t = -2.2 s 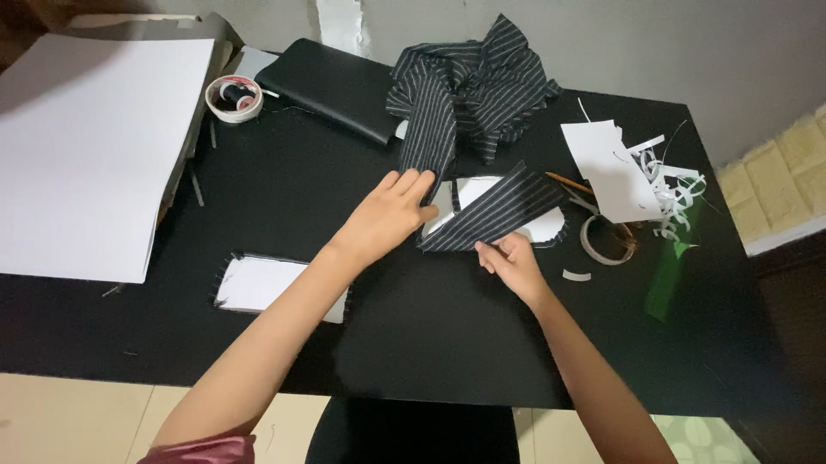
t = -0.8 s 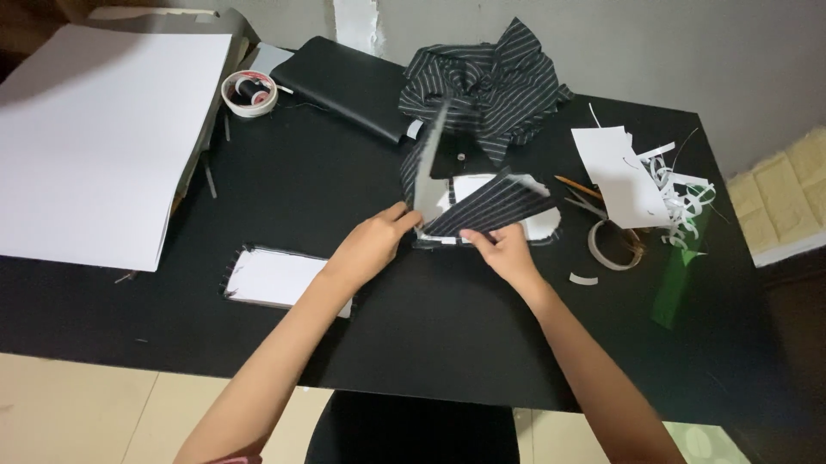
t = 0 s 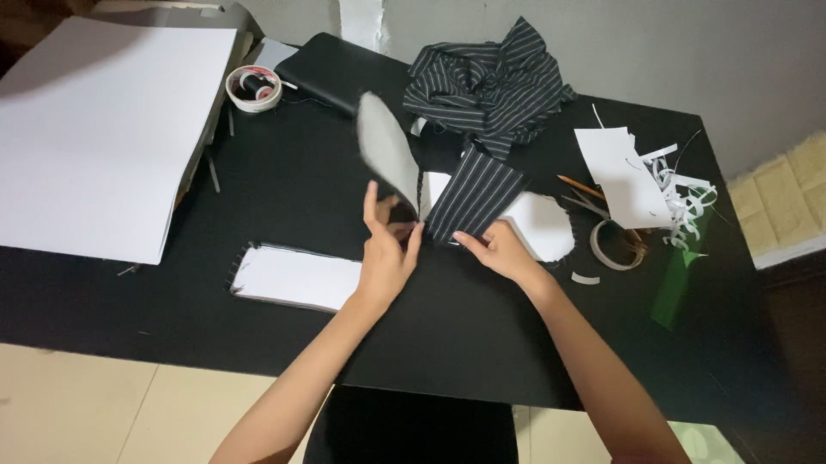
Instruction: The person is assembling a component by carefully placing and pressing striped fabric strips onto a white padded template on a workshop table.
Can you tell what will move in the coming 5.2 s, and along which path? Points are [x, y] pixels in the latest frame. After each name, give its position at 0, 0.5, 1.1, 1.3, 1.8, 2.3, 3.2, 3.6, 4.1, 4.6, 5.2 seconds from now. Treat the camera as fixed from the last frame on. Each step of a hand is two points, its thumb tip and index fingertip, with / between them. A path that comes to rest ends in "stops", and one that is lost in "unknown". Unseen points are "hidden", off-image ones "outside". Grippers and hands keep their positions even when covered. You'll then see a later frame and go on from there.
long rounded striped fabric panel with white backing: [432, 193] [432, 189] [431, 187] [438, 185] [448, 189] [452, 200] [458, 185] [457, 182] [438, 172] [456, 162] [487, 214]
rectangular striped fabric panel with white backing: [472, 197] [464, 213] [469, 193] [472, 199] [502, 202] [489, 211] [485, 219] [489, 213] [542, 193] [560, 174] [562, 171]
left hand: [416, 226]/[371, 185] [417, 208]/[418, 208] [426, 222]/[418, 215] [427, 221]/[427, 216] [444, 228]/[445, 224] [435, 237]/[434, 236] [434, 242]/[433, 240] [435, 239]/[437, 238] [449, 198]/[446, 203] [461, 219]/[470, 186] [469, 240]/[474, 225]
right hand: [466, 238]/[462, 236] [451, 233]/[451, 232] [460, 233]/[467, 252] [454, 234]/[452, 216] [470, 249]/[494, 203] [467, 252]/[479, 207] [468, 252]/[472, 229] [467, 249]/[471, 227] [492, 241]/[516, 210] [513, 225]/[527, 200] [514, 226]/[530, 194]

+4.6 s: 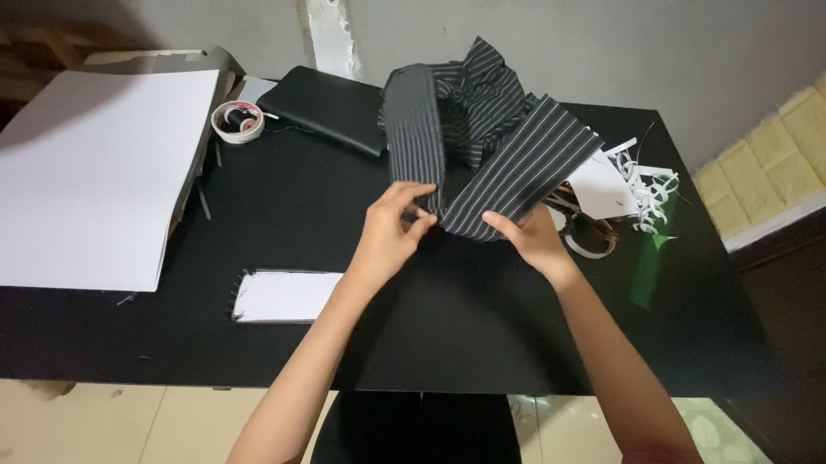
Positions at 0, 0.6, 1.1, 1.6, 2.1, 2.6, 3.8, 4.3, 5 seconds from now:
long rounded striped fabric panel with white backing: [423, 168] [455, 212] [476, 203] [467, 205] [459, 205] [446, 234] [426, 242] [419, 248] [427, 256]
rectangular striped fabric panel with white backing: [520, 170] [519, 167] [568, 203] [565, 202] [566, 235] [499, 271] [470, 276] [472, 279] [494, 339]
left hand: [430, 217]/[435, 187] [439, 236]/[442, 221] [449, 222]/[453, 195] [448, 257]/[457, 239] [467, 281]/[456, 257] [439, 283]/[430, 282] [427, 296]/[420, 294] [424, 298]/[417, 296] [433, 303]/[424, 299]
right hand: [483, 220]/[495, 198] [481, 221]/[496, 191] [508, 215]/[521, 198] [491, 236]/[503, 219] [493, 248]/[492, 247] [465, 281]/[468, 276] [456, 292]/[463, 287] [455, 296]/[452, 279] [468, 316]/[457, 311]

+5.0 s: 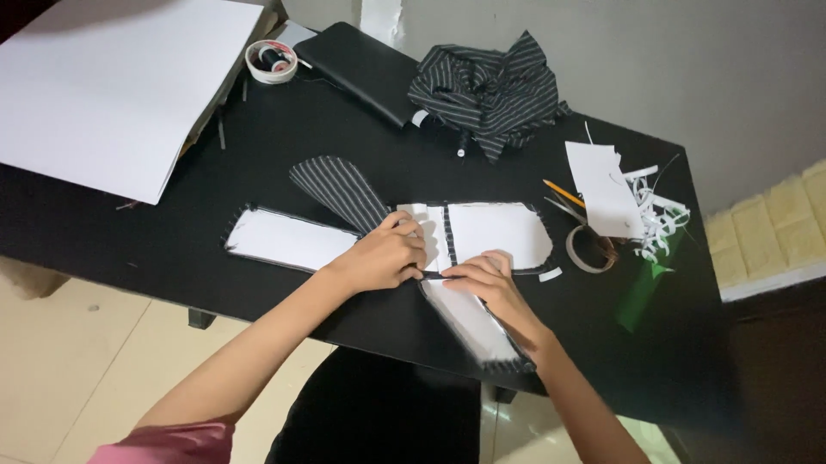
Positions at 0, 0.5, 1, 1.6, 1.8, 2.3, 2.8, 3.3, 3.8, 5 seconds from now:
long rounded striped fabric panel with white backing: [426, 229] [428, 220] [421, 218] [416, 218] [414, 217] [407, 216] [410, 212] [415, 217] [440, 179] [446, 202]
rectangular striped fabric panel with white backing: [472, 322] [440, 330] [422, 342] [458, 285] [461, 304] [454, 243] [453, 232] [459, 231] [456, 233] [472, 243]
left hand: [421, 276]/[414, 270] [418, 273]/[413, 271] [419, 259]/[411, 263] [415, 266]/[409, 266] [418, 264]/[412, 266] [407, 267]/[401, 271] [407, 265]/[412, 253] [397, 239]/[405, 241] [407, 202]/[390, 150] [418, 175]/[422, 184]
right hand: [453, 295]/[443, 288] [434, 289]/[417, 286] [433, 296]/[416, 288] [433, 274]/[435, 262] [436, 280]/[426, 271] [433, 271]/[438, 258] [435, 268]/[438, 261] [439, 263]/[442, 262] [438, 258]/[439, 256] [469, 279]/[474, 282]

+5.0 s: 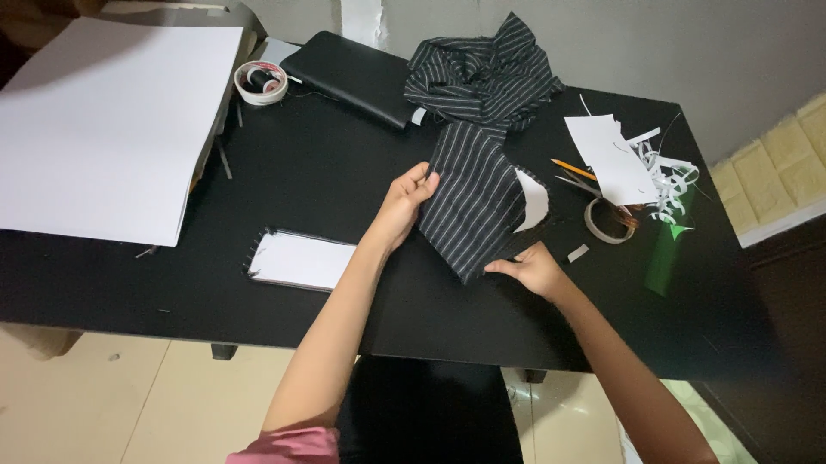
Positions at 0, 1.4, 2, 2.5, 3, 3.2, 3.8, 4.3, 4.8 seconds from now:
long rounded striped fabric panel with white backing: [472, 196] [473, 192] [486, 215] stops
rectangular striped fabric panel with white backing: [494, 232] [498, 237] [519, 340] [513, 344] [500, 346] [507, 336] [517, 322] [517, 324] [467, 300]
left hand: [439, 173]/[444, 181] [421, 191]/[401, 165] [462, 299]/[477, 288] [480, 296]/[482, 281] [470, 274]/[471, 264] [480, 273]/[481, 265] [497, 272]/[504, 258] [480, 260]/[490, 258] [449, 259]/[456, 245]
right hand: [498, 268]/[503, 270] [489, 266]/[505, 265] [504, 290]/[520, 264] [543, 280]/[529, 265] [518, 283]/[517, 262] [528, 275]/[522, 268] [523, 270]/[518, 270] [508, 265]/[503, 260] [458, 251]/[456, 258]

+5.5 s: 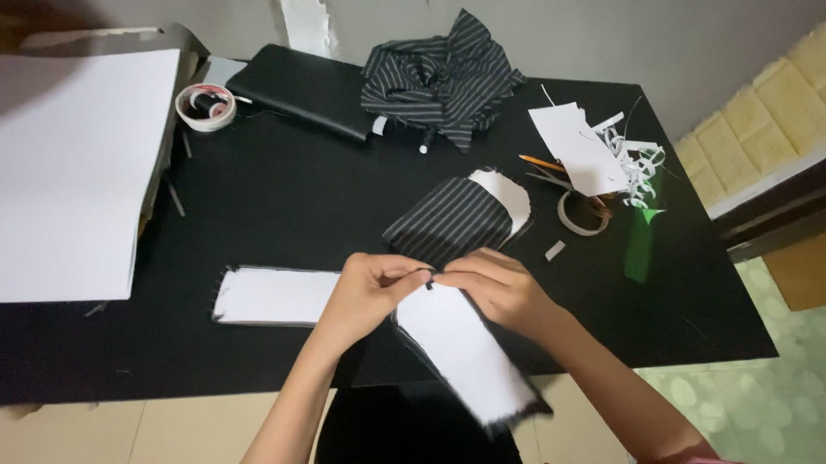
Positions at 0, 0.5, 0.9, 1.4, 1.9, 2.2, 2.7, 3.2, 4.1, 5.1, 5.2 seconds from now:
long rounded striped fabric panel with white backing: [456, 219] [456, 219] [456, 219] [456, 219] [456, 219] [456, 219] [458, 219] [391, 234] [414, 233] [418, 235] [422, 232]
rectangular striped fabric panel with white backing: [465, 352] [485, 370] [486, 352] [485, 348] [496, 358] [505, 355] [552, 340] [456, 345] [447, 257] [482, 249] [471, 352]
left hand: [426, 274]/[437, 269] [439, 286]/[469, 273] [449, 290]/[462, 271] [471, 291]/[493, 277] [466, 288]/[476, 280] [455, 283]/[459, 277] [464, 275]/[430, 225] [372, 253]/[366, 252] [387, 273]/[377, 290] [393, 260]/[411, 290] [422, 277]/[422, 273]
right hand: [452, 281]/[436, 281] [479, 302]/[470, 296] [497, 293]/[493, 286] [499, 283]/[488, 290] [497, 274]/[487, 279] [516, 286]/[493, 288] [552, 299]/[540, 294] [455, 317]/[445, 309] [447, 277]/[462, 285] [480, 270]/[473, 261] [484, 275]/[465, 283]

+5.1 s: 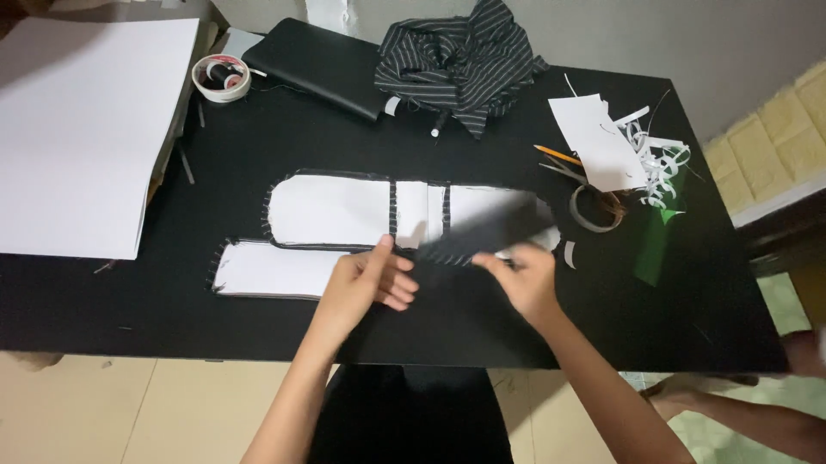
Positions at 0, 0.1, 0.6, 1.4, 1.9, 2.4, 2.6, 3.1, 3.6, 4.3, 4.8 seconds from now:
rectangular striped fabric panel with white backing: [484, 235] [462, 335] [454, 301] [486, 297] [486, 305] [474, 308] [473, 307] [482, 305] [465, 285] [463, 333] [466, 333]
left hand: [390, 236]/[408, 270] [417, 256]/[420, 253] [435, 262]/[432, 245] [460, 254]/[465, 240] [454, 252]/[468, 255] [438, 243]/[458, 251] [462, 251]/[463, 251] [450, 250]/[450, 249] [431, 244]/[425, 231] [428, 275]/[435, 271] [414, 283]/[431, 279]
right hand: [480, 256]/[474, 246] [481, 259]/[461, 266] [477, 248]/[473, 235] [480, 246]/[468, 238] [493, 244]/[474, 252] [479, 269]/[460, 265] [478, 278]/[464, 272] [478, 261]/[476, 247] [476, 232]/[484, 208] [473, 270]/[462, 268] [478, 266]/[458, 271]

